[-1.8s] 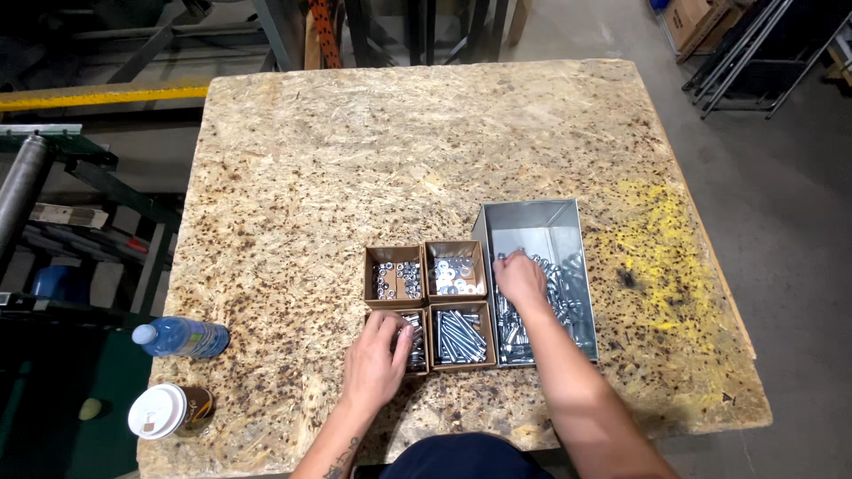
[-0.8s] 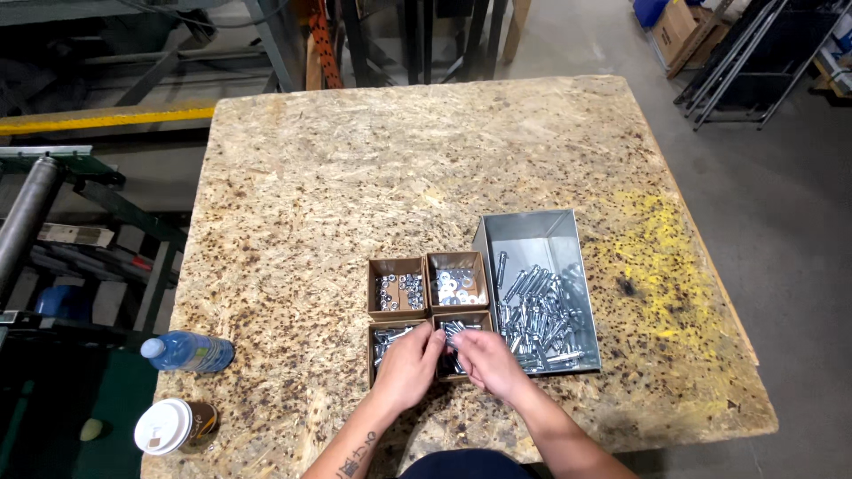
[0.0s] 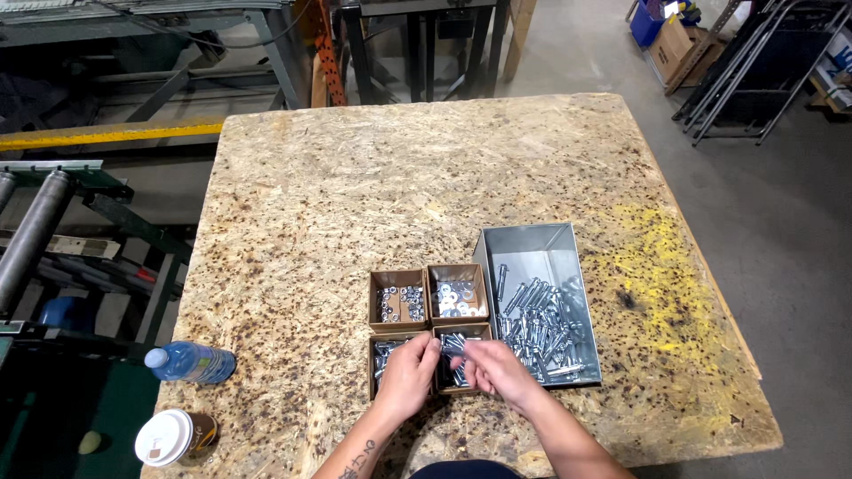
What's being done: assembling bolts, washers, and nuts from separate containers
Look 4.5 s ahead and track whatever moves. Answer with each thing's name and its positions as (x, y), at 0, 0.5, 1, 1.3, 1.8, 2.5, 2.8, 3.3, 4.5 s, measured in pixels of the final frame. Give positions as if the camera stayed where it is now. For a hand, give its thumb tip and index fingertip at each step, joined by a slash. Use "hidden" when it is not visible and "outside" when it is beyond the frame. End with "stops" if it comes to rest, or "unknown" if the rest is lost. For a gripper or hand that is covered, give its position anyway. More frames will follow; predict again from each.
steel sleeve anchor bolt: (451, 349) (453, 350) (455, 351) (459, 354) (466, 362) (456, 357) stops
left hand: (437, 342)/(438, 364) (442, 344)/(441, 367) (441, 346)/(441, 366) (444, 350)/(442, 367) (445, 343)/(437, 379) (448, 346)/(438, 383) (448, 345)/(439, 386) (445, 345)/(437, 382) (446, 346)/(443, 375)
right hand: (464, 344)/(451, 367) (463, 346)/(453, 358) (457, 359)/(450, 358) (455, 365)/(448, 361) (451, 369)/(447, 360) (458, 355)/(463, 380) (456, 357)/(461, 382) (458, 357)/(452, 373) (457, 366)/(451, 364)

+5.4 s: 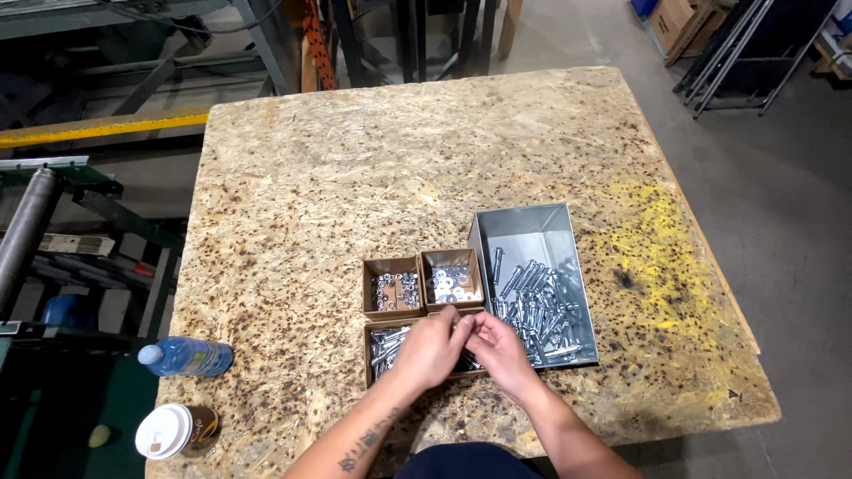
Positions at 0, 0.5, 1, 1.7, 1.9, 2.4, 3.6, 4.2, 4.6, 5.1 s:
steel sleeve anchor bolt: (497, 265) (497, 265) (497, 265) (501, 249) (513, 247) (454, 337) (457, 344) stops
left hand: (468, 319)/(464, 338) (487, 314)/(470, 338) (397, 333)/(383, 341) (419, 338)/(415, 338) (415, 332)/(414, 324) (442, 331)/(434, 348) (434, 336)/(432, 352) (430, 330)/(429, 356) (432, 328)/(433, 356) (436, 326)/(431, 364)
right hand: (462, 338)/(459, 332) (486, 328)/(477, 338) (472, 316)/(471, 308) (499, 254)/(509, 259) (517, 250)/(503, 253) (465, 344)/(450, 343) (459, 350)/(449, 341) (452, 355)/(445, 345) (458, 342)/(446, 347) (455, 347)/(453, 349)

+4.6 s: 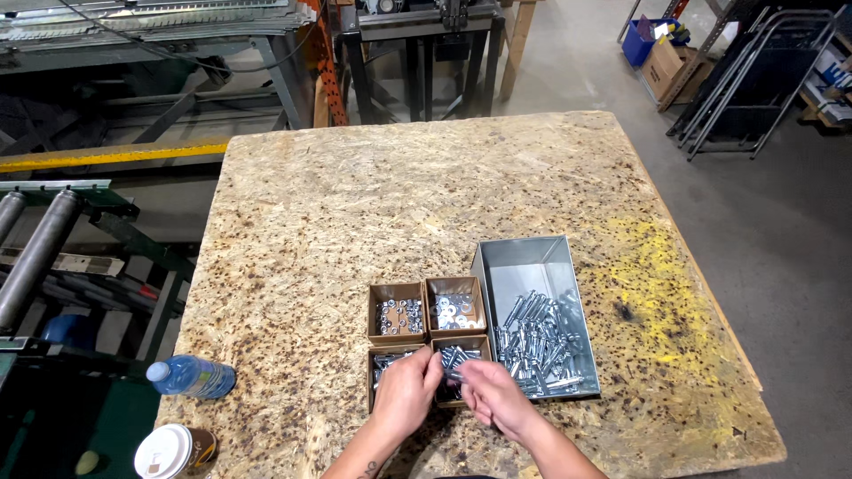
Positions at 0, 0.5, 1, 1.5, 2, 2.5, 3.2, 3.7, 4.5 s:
steel sleeve anchor bolt: (455, 375) (459, 371) (464, 369) (479, 362) (481, 362) (481, 350) hidden hidden hidden
left hand: (436, 355)/(436, 383) (441, 352)/(435, 390) (441, 356)/(432, 391) (428, 341)/(419, 362) (464, 348)/(455, 366) (477, 356)/(464, 375) (419, 366)/(414, 364) (437, 371)/(428, 367) (441, 355)/(440, 369)
right hand: (461, 369)/(449, 374) (458, 374)/(456, 377) (463, 372)/(458, 371) (471, 367)/(466, 356) (473, 365)/(471, 358) (489, 362)/(471, 362) (504, 319)/(506, 314) (497, 310)/(499, 314) (469, 364)/(453, 379)

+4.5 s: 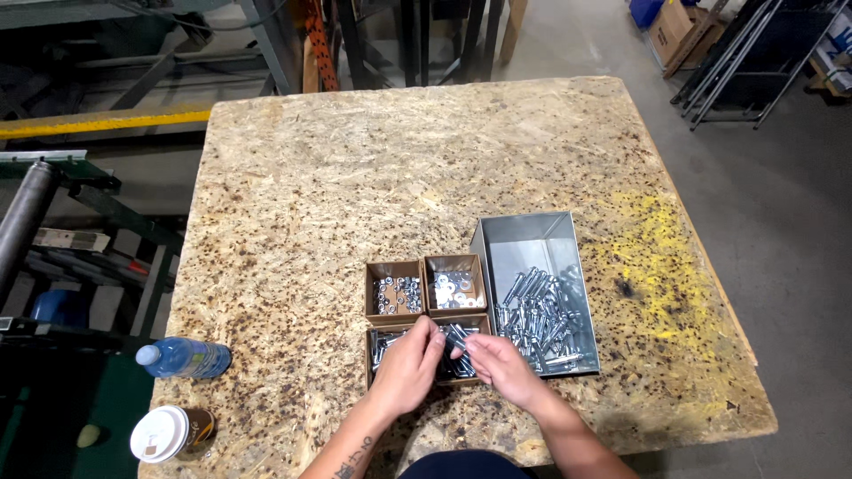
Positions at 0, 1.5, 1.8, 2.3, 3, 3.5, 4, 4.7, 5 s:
steel sleeve anchor bolt: (457, 341) (458, 350) (458, 351) (459, 351) (461, 349) (461, 351) (455, 353) (468, 358) (464, 358)
left hand: (442, 335)/(441, 349) (432, 335)/(434, 363) (431, 340)/(433, 362) (430, 341)/(430, 368) (436, 341)/(435, 356) (430, 340)/(434, 360) (431, 337)/(428, 373) (439, 345)/(435, 376) (442, 349)/(436, 379)
right hand: (470, 344)/(453, 358) (457, 357)/(447, 346) (458, 357)/(448, 348) (458, 358)/(449, 349) (459, 357)/(450, 345) (459, 358)/(450, 346) (467, 348)/(448, 356) (455, 366)/(454, 352) (455, 363)/(451, 358)

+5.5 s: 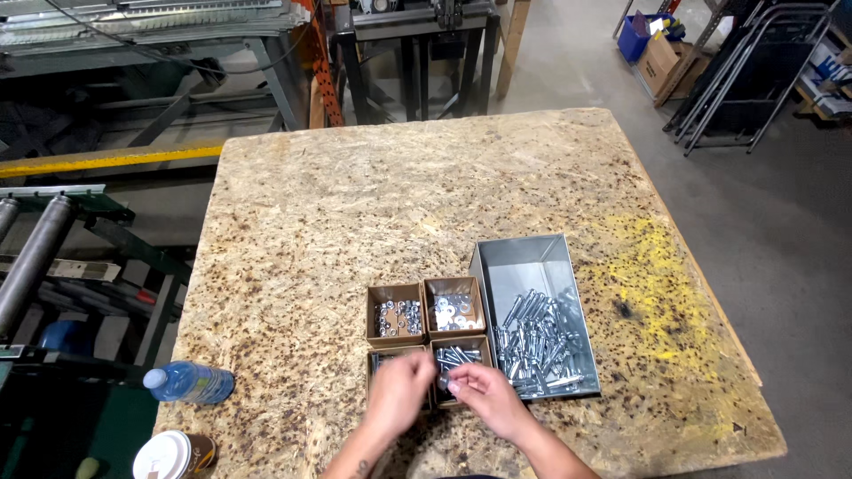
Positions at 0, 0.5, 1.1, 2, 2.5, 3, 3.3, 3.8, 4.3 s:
steel sleeve anchor bolt: (462, 382) (467, 361) (483, 368) hidden hidden hidden hidden hidden hidden
steel sleeve anchor bolt: hidden hidden hidden hidden (498, 332) (474, 341) (467, 375) (462, 380) (461, 381)
left hand: (426, 362)/(426, 393) (456, 336)/(449, 358) (484, 341)/(474, 365) (418, 367)/(411, 368) (428, 369)/(422, 368) (436, 362)/(436, 353) (444, 372)/(440, 385) (434, 367)/(438, 385) (433, 371)/(436, 386)
right hand: (450, 387)/(442, 381) (460, 373)/(455, 357) (482, 356)/(477, 370) (495, 344)/(503, 341) (497, 344)/(492, 331) (476, 347)/(467, 351) (451, 385)/(441, 376) (447, 388)/(448, 386) (447, 388)/(449, 381)

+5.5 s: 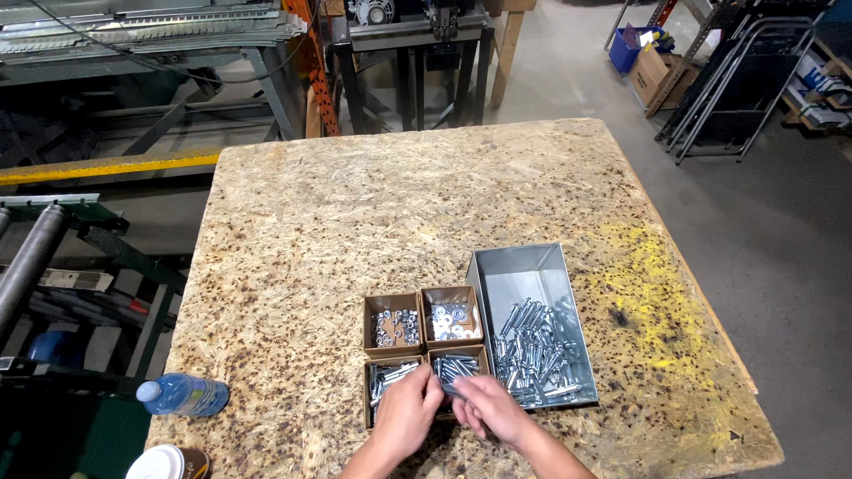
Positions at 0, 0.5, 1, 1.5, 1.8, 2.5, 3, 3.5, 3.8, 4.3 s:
right hand: (455, 379)/(455, 413) (456, 380)/(451, 402) (457, 380)/(455, 409) (448, 394)/(446, 394) (451, 387)/(452, 410) (449, 405)/(447, 390) (445, 399)/(441, 400) (453, 394)/(453, 411) (452, 398)/(442, 397) (463, 391)/(451, 392)

